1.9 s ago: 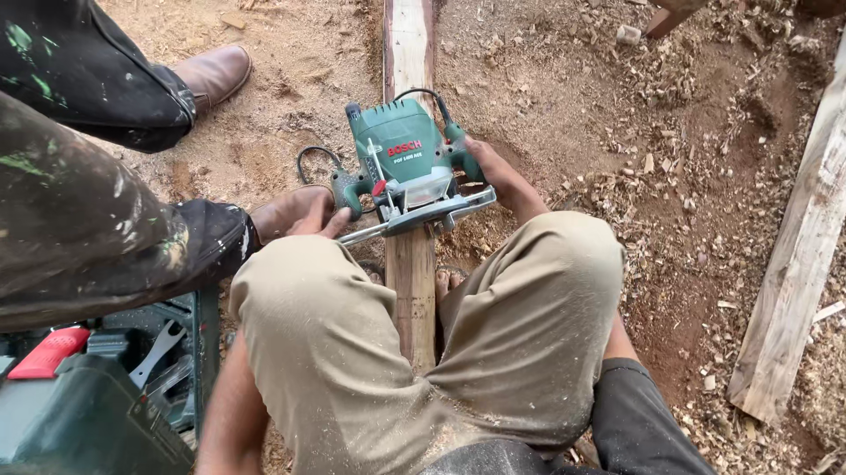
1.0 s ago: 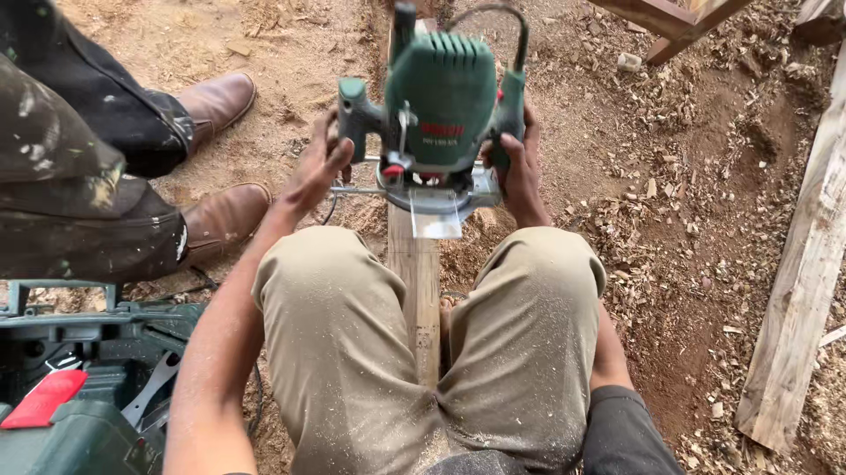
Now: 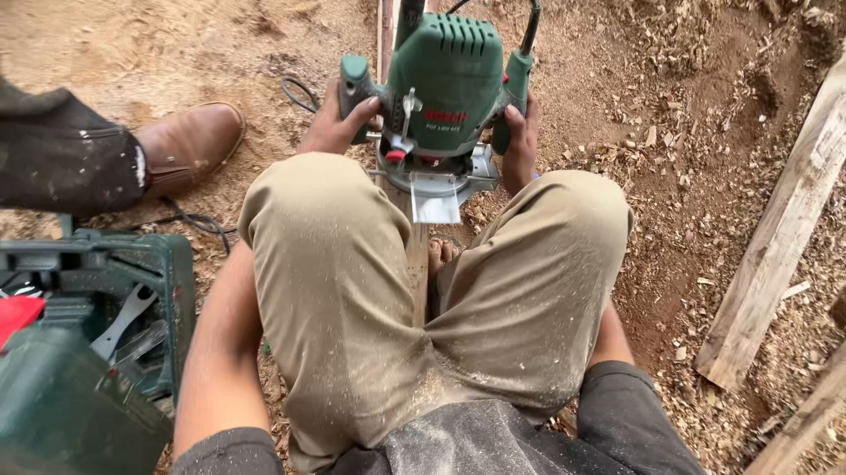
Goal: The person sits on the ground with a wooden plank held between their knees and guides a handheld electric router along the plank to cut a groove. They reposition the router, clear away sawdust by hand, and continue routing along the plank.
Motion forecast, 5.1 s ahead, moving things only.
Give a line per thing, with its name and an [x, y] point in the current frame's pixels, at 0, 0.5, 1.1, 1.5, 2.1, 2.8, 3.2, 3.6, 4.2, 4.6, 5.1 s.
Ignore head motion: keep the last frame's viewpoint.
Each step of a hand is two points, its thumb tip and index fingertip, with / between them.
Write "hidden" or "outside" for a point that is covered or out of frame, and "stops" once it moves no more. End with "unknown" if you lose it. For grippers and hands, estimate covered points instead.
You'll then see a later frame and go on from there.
green Bosch electric router: [440, 106] [434, 76] [442, 106] [445, 115] [445, 117] [444, 139] [442, 132] [443, 116] [440, 104] [440, 93] [442, 86]
left hand: [378, 97]/[362, 87] [379, 68]/[361, 53] [381, 100]/[363, 70] [382, 99]/[369, 74] [379, 89]/[374, 86] [375, 119]/[365, 112] [371, 117]/[364, 107] [371, 100]/[367, 90] [373, 84]/[366, 78] [372, 72]/[367, 69] [371, 67]/[365, 59]
right hand: [512, 96]/[511, 75] [482, 32]/[480, 47] [499, 60]/[510, 58] [505, 69]/[522, 61] [508, 77]/[517, 68] [509, 105]/[513, 98] [505, 102]/[509, 96] [506, 88]/[511, 85] [508, 80]/[513, 74] [507, 67]/[513, 63] [510, 63]/[515, 57]

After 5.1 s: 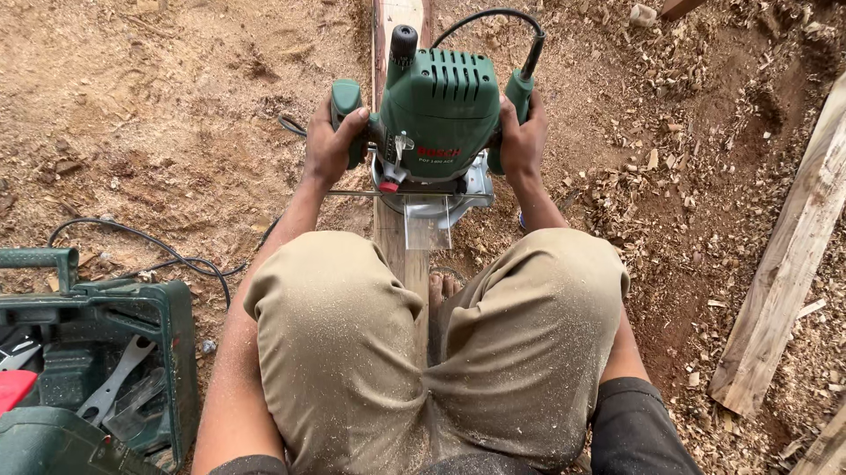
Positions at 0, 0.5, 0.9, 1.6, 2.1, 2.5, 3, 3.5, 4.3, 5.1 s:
green Bosch electric router: [436, 125] [438, 129] [439, 128] [439, 121] [439, 118] [440, 118] [438, 116] [440, 124] [441, 151] [442, 177]
left hand: [364, 113]/[358, 102] [365, 115]/[358, 103] [365, 115]/[360, 106] [366, 107]/[360, 91] [367, 102]/[360, 88] [368, 103]/[361, 89] [363, 101]/[360, 91] [365, 104]/[364, 111] [367, 131]/[366, 138] [369, 161]/[365, 167]
right hand: [504, 101]/[509, 93] [503, 101]/[510, 94] [505, 101]/[515, 92] [507, 95]/[513, 90] [507, 91]/[514, 83] [508, 90]/[512, 84] [503, 89]/[497, 103] [507, 95]/[499, 110] [507, 119]/[501, 135] [506, 147]/[500, 155]

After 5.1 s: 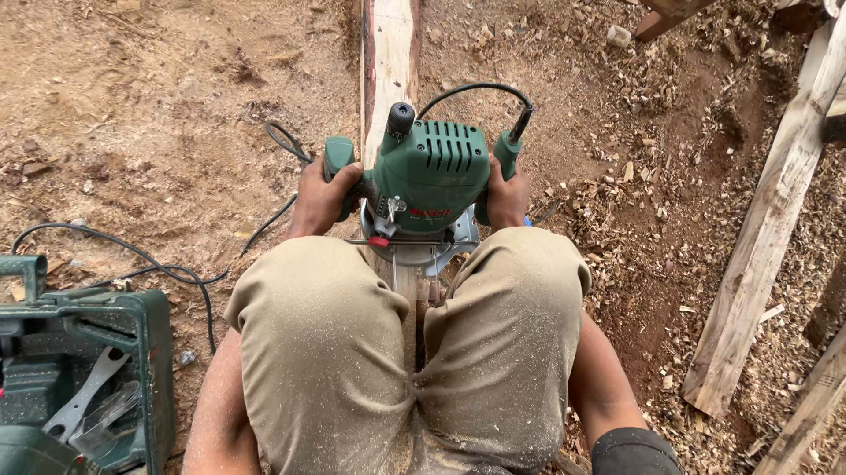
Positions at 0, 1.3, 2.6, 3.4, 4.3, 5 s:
green Bosch electric router: [428, 185] [428, 152] [427, 127] [429, 140] [426, 167] [428, 181]
left hand: [357, 167]/[352, 174] [353, 134]/[348, 135] [356, 101]/[350, 104] [355, 118]/[352, 125] [355, 147]/[349, 155] [352, 161]/[345, 163]
right hand: [490, 157]/[485, 165] [489, 132]/[486, 133] [488, 105]/[485, 108] [488, 111]/[485, 114] [486, 141]/[481, 148] [486, 159]/[483, 159]

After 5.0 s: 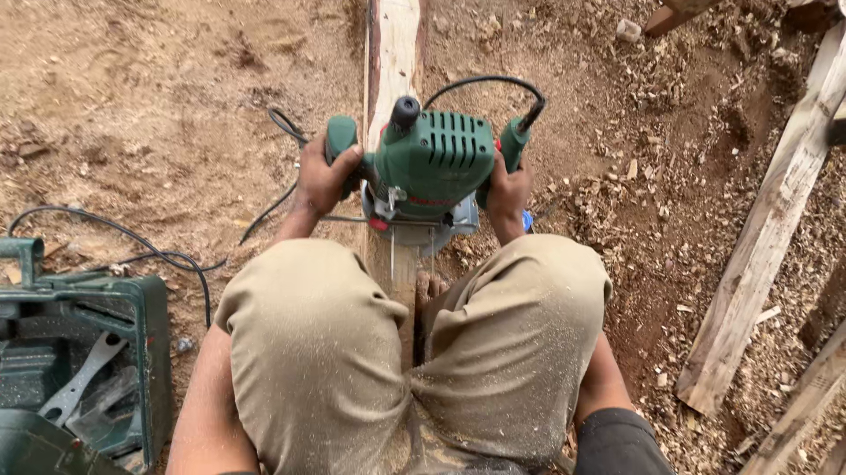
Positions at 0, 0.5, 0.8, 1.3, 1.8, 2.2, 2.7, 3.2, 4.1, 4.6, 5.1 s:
green Bosch electric router: [434, 172] [427, 150] [429, 140] [429, 125] [428, 135] [429, 157] [427, 161] [428, 168] [428, 140] [432, 119] [431, 127]
left hand: [358, 149]/[351, 151] [360, 124]/[352, 124] [360, 112]/[355, 114] [364, 97]/[358, 102] [364, 104]/[357, 113] [363, 133]/[356, 135] [360, 139]/[356, 143] [364, 140]/[354, 136] [366, 109]/[357, 109] [366, 92]/[360, 99] [367, 95]/[359, 101]
right hand: [493, 151]/[490, 151] [494, 122]/[494, 119] [492, 113]/[492, 113] [493, 98]/[495, 101] [491, 97]/[491, 108] [489, 124]/[493, 129] [488, 136]/[485, 142] [489, 128]/[494, 124] [492, 102]/[495, 100] [492, 84]/[491, 99] [496, 90]/[493, 91]

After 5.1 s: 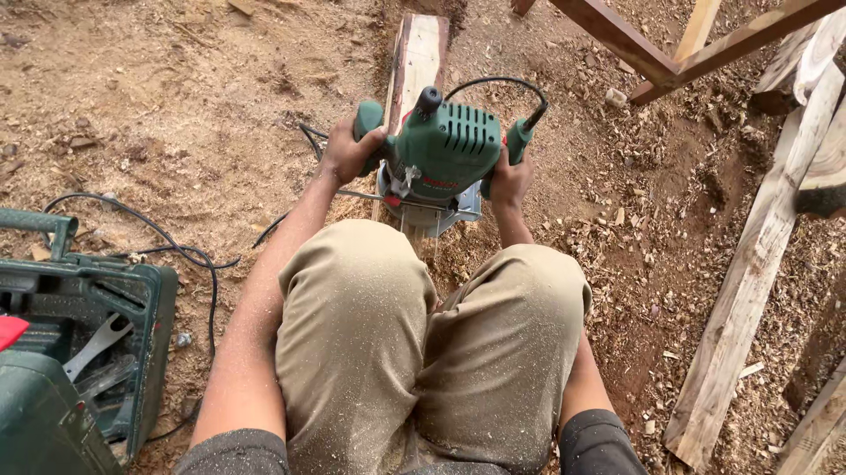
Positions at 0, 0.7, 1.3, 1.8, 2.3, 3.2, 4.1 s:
green Bosch electric router: [442, 158] [438, 169] [437, 192] [439, 194] [441, 200] [439, 203] [435, 189]
left hand: [390, 125]/[381, 132] [388, 136]/[379, 142] [385, 167]/[376, 162] [383, 171]/[375, 176] [379, 176]/[373, 179] [384, 176]/[373, 167] [384, 155]/[374, 152]
right hand: [501, 133]/[498, 134] [497, 136]/[499, 150] [495, 163]/[501, 167] [497, 174]/[495, 178] [499, 182]/[496, 183] [497, 179]/[497, 176] [495, 157]/[497, 156]

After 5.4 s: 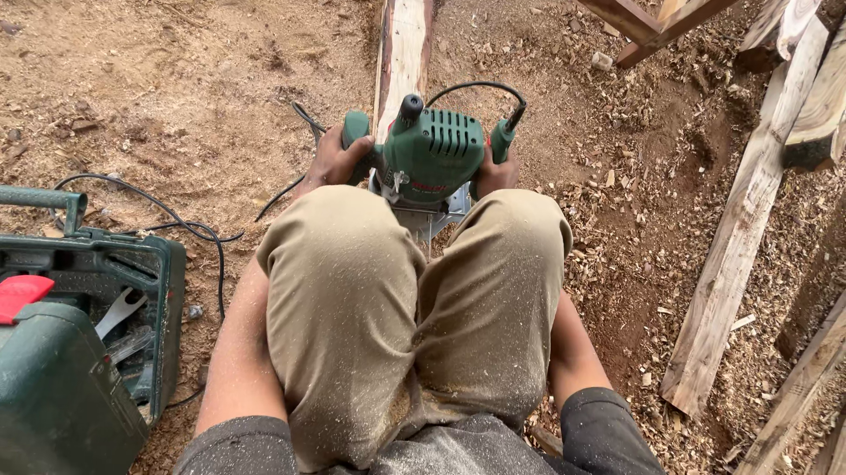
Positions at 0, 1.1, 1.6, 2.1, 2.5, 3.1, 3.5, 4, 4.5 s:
green Bosch electric router: [428, 161] [426, 150] [431, 119] [429, 121] [430, 114] [426, 135] [426, 136] [427, 150] [426, 161]
left hand: [372, 136]/[366, 141] [375, 123]/[364, 122] [374, 91]/[370, 96] [377, 90]/[369, 94] [374, 86]/[369, 90] [371, 103]/[362, 104] [371, 108]/[362, 109] [372, 126]/[361, 117] [372, 138]/[362, 138]
right hand: [481, 132]/[486, 138] [483, 119]/[485, 123] [484, 91]/[488, 103] [485, 93]/[487, 104] [486, 91]/[485, 103] [482, 105]/[486, 112] [481, 107]/[487, 114] [483, 115]/[490, 117] [482, 128]/[487, 127]

